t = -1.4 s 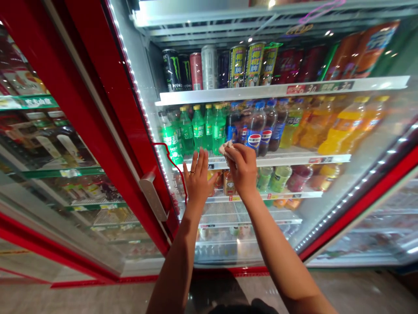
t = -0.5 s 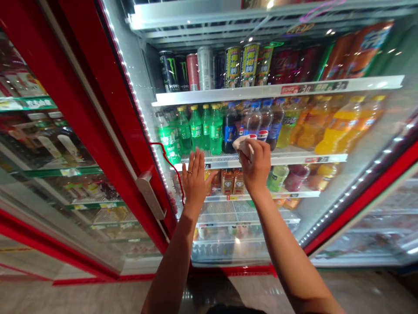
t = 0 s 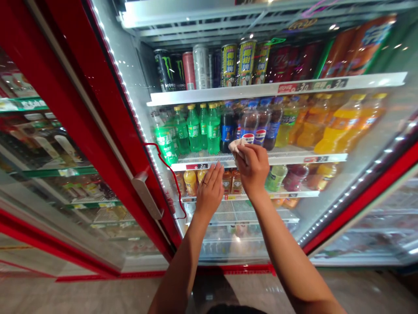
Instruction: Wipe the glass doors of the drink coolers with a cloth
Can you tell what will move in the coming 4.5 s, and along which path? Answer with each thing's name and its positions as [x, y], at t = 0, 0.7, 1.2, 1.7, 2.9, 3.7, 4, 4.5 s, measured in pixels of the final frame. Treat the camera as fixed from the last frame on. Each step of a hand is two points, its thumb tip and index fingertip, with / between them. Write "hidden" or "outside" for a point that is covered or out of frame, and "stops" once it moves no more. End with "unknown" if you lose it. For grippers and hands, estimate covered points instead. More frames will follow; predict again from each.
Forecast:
white cloth: [236, 147] [238, 152] [242, 150] [249, 154] [266, 140] [265, 144] [255, 148] [260, 149]
left hand: [219, 181]/[222, 166] [219, 182]/[222, 165] [218, 181]/[222, 166] [222, 182]/[225, 166] [236, 179]/[241, 162] [237, 180]/[243, 165] [238, 180]/[244, 165] [248, 183]/[255, 164]
right hand: [238, 152]/[236, 147] [245, 159]/[233, 154] [245, 159]/[238, 150] [254, 161]/[245, 154] [264, 152]/[257, 141] [268, 153]/[260, 145] [262, 155]/[252, 150] [267, 156]/[256, 151]

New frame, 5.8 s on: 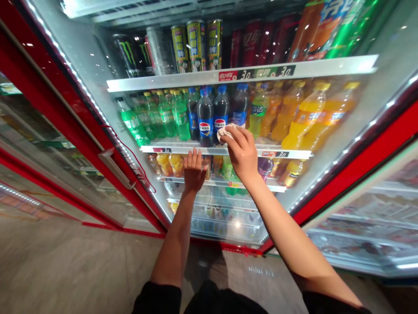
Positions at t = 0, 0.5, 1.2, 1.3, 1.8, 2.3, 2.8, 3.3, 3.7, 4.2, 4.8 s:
white cloth: [225, 133] [223, 139] [219, 144] [221, 141] [233, 133] [240, 137] [250, 136] [250, 143] [238, 138] [243, 133] [251, 145]
left hand: [205, 165]/[198, 151] [206, 169]/[204, 154] [215, 172]/[214, 157] [215, 171]/[214, 158] [217, 171]/[215, 158] [218, 171]/[215, 159] [216, 171]/[214, 158] [217, 172]/[215, 158] [231, 169]/[234, 154] stops
right hand: [229, 143]/[216, 134] [227, 147]/[216, 142] [221, 155]/[212, 149] [224, 151]/[215, 146] [236, 143]/[227, 135] [243, 146]/[233, 139] [254, 146]/[244, 139] [253, 155]/[244, 147] [244, 150]/[232, 144] [248, 144]/[236, 137] [253, 157]/[241, 149]

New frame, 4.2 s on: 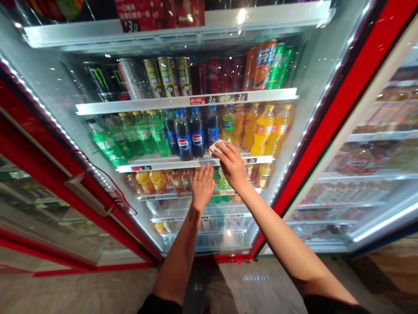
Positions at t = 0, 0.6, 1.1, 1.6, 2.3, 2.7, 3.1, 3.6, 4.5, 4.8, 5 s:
white cloth: [216, 147] [224, 157] [236, 160] [241, 160] [226, 152] [233, 155] [237, 150] [236, 152] [252, 156] [237, 154] [258, 153]
left hand: [213, 179]/[212, 166] [212, 179]/[211, 166] [231, 171]/[239, 163] [244, 169]/[241, 155] [220, 163]/[232, 148] [236, 161]/[235, 150] [236, 159]/[238, 143] [234, 161]/[236, 145] [246, 164]/[251, 149] [236, 161]/[236, 147] [251, 163]/[266, 150]
right hand: [222, 157]/[211, 152] [227, 167]/[217, 161] [239, 165]/[238, 155] [283, 180]/[290, 161] [282, 179]/[290, 159] [274, 170]/[278, 153] [277, 173]/[274, 159] [277, 174]/[272, 162] [282, 172]/[273, 165] [286, 170]/[285, 163] [283, 171]/[284, 161]

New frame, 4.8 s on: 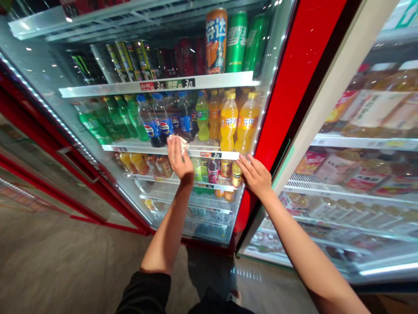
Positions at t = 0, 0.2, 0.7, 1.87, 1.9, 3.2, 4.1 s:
white cloth: [181, 145] [203, 147] [209, 131] [233, 153] [235, 151] [277, 149] [270, 149]
left hand: [183, 152]/[178, 137] [198, 157]/[209, 144] [203, 146]/[213, 130] [227, 162]/[240, 151] [230, 164]/[244, 153] [264, 161]/[285, 155] [256, 159]/[283, 146]
right hand: [244, 171]/[237, 162] [243, 171]/[240, 160] [249, 167]/[252, 158] [258, 172]/[255, 155] [258, 172]/[255, 155] [257, 189]/[256, 172] [254, 198]/[254, 176]

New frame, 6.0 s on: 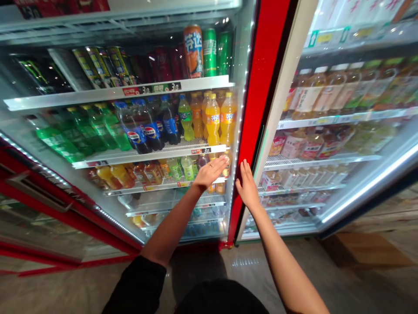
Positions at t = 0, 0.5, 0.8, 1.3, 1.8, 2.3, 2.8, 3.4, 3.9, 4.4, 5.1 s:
white cloth: [225, 160] [219, 158] [212, 145] [197, 152] [184, 151] [180, 155] [173, 151] [164, 148] [165, 151] [143, 155] [142, 152]
left hand: [218, 169]/[230, 162] [211, 167]/[224, 158] [205, 158]/[216, 146] [190, 163]/[200, 153] [176, 163]/[187, 152] [172, 165]/[183, 154] [169, 165]/[176, 151] [161, 163]/[165, 148] [159, 165]/[168, 153] [141, 167]/[147, 156] [141, 165]/[146, 153]
right hand: [239, 179]/[241, 161] [226, 180]/[226, 162] [218, 179]/[218, 161] [206, 178]/[204, 161] [189, 181]/[186, 164] [192, 181]/[190, 164] [193, 182]/[190, 164] [179, 181]/[176, 165] [167, 183]/[163, 167] [158, 185]/[152, 169] [160, 186]/[153, 167]

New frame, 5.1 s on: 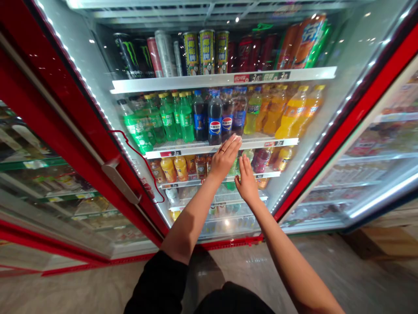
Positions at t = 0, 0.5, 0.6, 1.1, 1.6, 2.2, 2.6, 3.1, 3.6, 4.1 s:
white cloth: [238, 140] [233, 137] [237, 140] [232, 144] [218, 141] [211, 149] [201, 150] [197, 155] [198, 154] [188, 152]
left hand: [233, 153]/[244, 140] [227, 151]/[236, 139] [231, 154]/[241, 144] [228, 156]/[238, 144] [213, 155]/[224, 141] [205, 161]/[216, 148] [196, 159]/[203, 146] [191, 160]/[197, 150] [194, 159]/[193, 146] [181, 158]/[182, 144]
right hand: [238, 176]/[241, 156] [235, 175]/[241, 157] [236, 175]/[241, 158] [236, 174]/[242, 157] [231, 171]/[241, 154] [219, 175]/[221, 158] [217, 176]/[220, 159] [215, 176]/[218, 159] [216, 176]/[219, 159] [209, 178]/[210, 161]

